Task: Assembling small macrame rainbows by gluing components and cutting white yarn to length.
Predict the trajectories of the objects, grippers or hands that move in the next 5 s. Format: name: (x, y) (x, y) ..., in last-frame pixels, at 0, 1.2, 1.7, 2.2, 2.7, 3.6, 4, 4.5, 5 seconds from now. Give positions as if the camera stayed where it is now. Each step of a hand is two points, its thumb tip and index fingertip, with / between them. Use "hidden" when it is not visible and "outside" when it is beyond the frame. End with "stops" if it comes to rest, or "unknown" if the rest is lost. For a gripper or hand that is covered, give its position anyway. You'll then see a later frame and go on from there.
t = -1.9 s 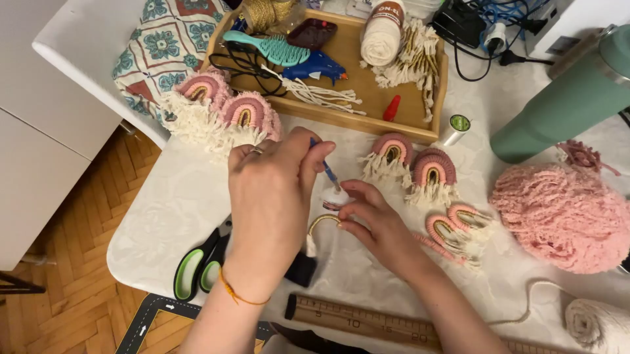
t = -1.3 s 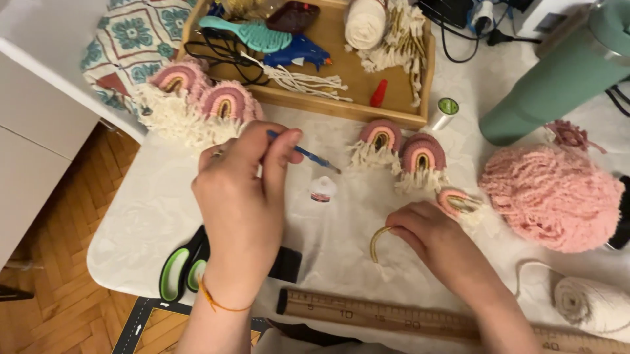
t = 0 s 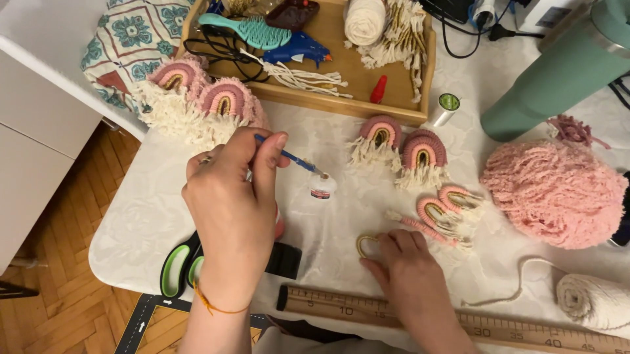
blue paintbrush: (291, 157) (285, 179) (301, 188) (305, 188) (309, 186) (291, 187) (287, 188) (283, 193) (289, 200)
gold-wrapped cord: (360, 244) (352, 228) (353, 237) (354, 233) (354, 232) (361, 228) (366, 225) (369, 221) (370, 219)
left hand: (279, 136)/(274, 149) (229, 145)/(249, 162) (253, 151)/(271, 166) (263, 151)/(277, 170) (271, 148)/(285, 169) (242, 150)/(259, 171) (235, 154)/(254, 176) (229, 163)/(248, 175) (237, 168)/(255, 181)
right hand: (368, 262)/(380, 246) (378, 240)/(388, 225) (383, 248)/(383, 236) (392, 253)/(383, 234) (396, 254)/(383, 234) (397, 248)/(390, 235) (393, 244)/(394, 235) (384, 244)/(392, 238) (383, 247)/(385, 236)

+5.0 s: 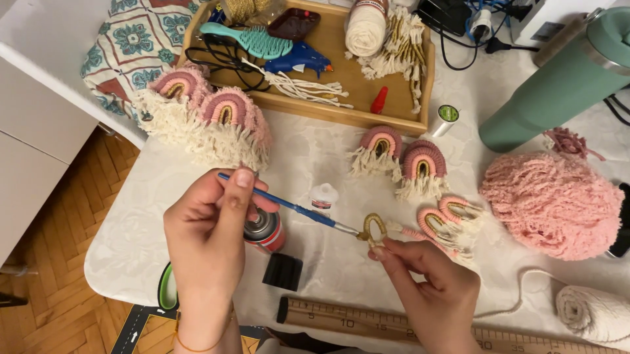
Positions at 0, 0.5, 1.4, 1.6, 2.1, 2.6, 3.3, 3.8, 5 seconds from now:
blue paintbrush: (292, 206) (299, 213) (301, 215) (296, 209) (283, 179) (319, 176) (329, 183) stops
gold-wrapped cord: (374, 226) (371, 231) (364, 237) (366, 237) (376, 237) (383, 256) (404, 278) (423, 284) (395, 279)
pink-wrapped cord: (422, 238) (422, 238) (422, 238) (422, 238) (422, 238) (422, 238) (422, 238) (420, 239) (389, 243)
left hand: (246, 174)/(263, 187) (256, 180)/(272, 192) (255, 181)/(271, 196) (248, 177)/(265, 190) (261, 158)/(261, 170) (326, 155)/(309, 162) (400, 226)/(402, 207) (379, 241)/(388, 236) (377, 251)/(392, 242)
right hand: (387, 255)/(389, 243) (386, 258)/(384, 247) (384, 260)/(377, 253) (384, 260)/(378, 253) (390, 260)/(389, 250) (403, 275)/(403, 262) (430, 301)/(425, 286) (444, 304)/(445, 293) (417, 296)/(413, 285)

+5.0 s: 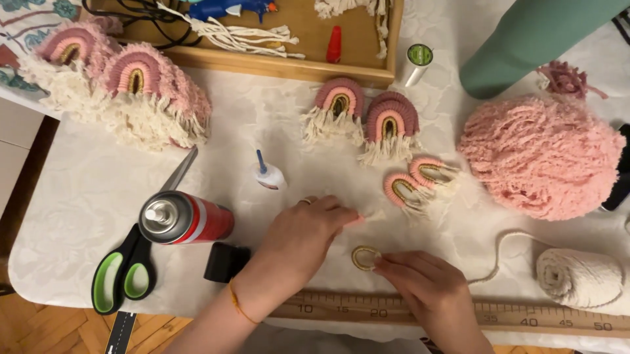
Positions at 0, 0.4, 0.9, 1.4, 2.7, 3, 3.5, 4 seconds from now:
pink-wrapped cord: (348, 222) (357, 221) (367, 228) hidden hidden hidden hidden hidden
left hand: (337, 231)/(355, 219) (346, 226)/(361, 214) (347, 234)/(371, 227) (350, 235)/(372, 235) (364, 246)/(361, 249) (363, 246)/(358, 250) (360, 247)/(358, 248) (367, 245)/(362, 248)
right hand: (387, 275)/(381, 264) (381, 269)/(376, 258) (383, 268)/(377, 255) (392, 278)/(376, 253) (388, 275)/(380, 254) (367, 273)/(375, 256) (359, 280)/(361, 267) (376, 267)/(378, 254)

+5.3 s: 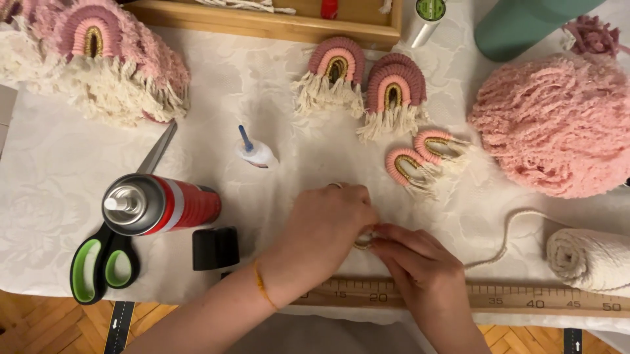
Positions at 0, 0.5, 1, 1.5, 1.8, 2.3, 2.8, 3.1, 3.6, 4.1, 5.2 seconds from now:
pink-wrapped cord: (367, 228) (361, 222) (361, 223) (358, 221) (351, 225) (349, 228) (347, 228) (346, 228) (361, 220) (352, 225) (357, 226)
left hand: (359, 227)/(366, 229) (344, 243)/(345, 224) (353, 248)/(352, 223) (324, 269)/(352, 222) (317, 267)/(347, 245) (344, 264)/(353, 258) (342, 264)/(353, 249) (341, 268)/(356, 244) (351, 271)/(356, 255) (347, 263)/(353, 253) (347, 263)/(356, 248)
right hand: (378, 254)/(377, 244) (381, 254)/(376, 242) (383, 257)/(375, 239) (381, 254)/(374, 238) (380, 253)/(375, 240) (378, 257)/(374, 240) (378, 259)/(372, 243) (384, 265)/(372, 243) (370, 262)/(372, 241) stops

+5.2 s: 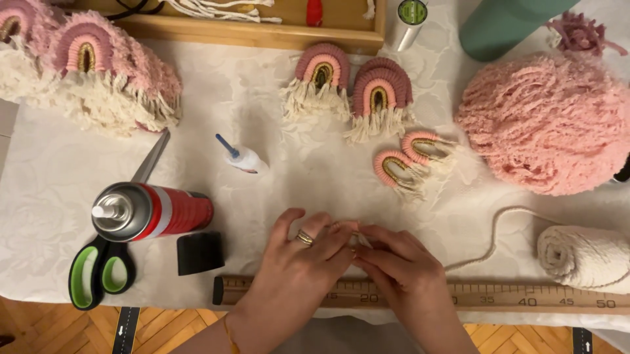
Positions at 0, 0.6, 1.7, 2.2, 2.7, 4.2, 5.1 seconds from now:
pink-wrapped cord: (345, 226) (349, 227) (346, 225) (334, 242) stops
left hand: (336, 263)/(344, 248) (336, 260)/(342, 256) (339, 256)/(346, 249) (342, 255)/(341, 212) (339, 257)/(333, 220) (318, 281)/(332, 269) (287, 292)/(312, 275)

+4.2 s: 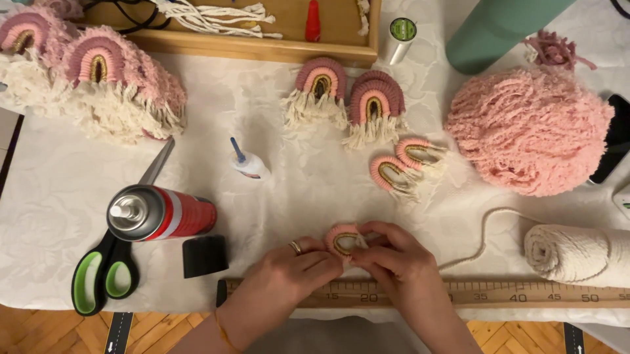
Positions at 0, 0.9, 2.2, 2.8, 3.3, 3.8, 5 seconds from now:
pink-wrapped cord: (331, 241) (330, 241) (332, 236) (330, 241) (329, 240) (343, 234) (326, 243)
red spray can: (162, 213) (162, 213) (162, 213) (162, 213) (162, 213) (316, 282) (301, 292)
left hand: (319, 281)/(332, 268) (289, 292)/(313, 275) (330, 308)/(324, 261) outside/(305, 287) (193, 222)/(72, 183) (329, 306)/(329, 244) (318, 314)/(313, 238)

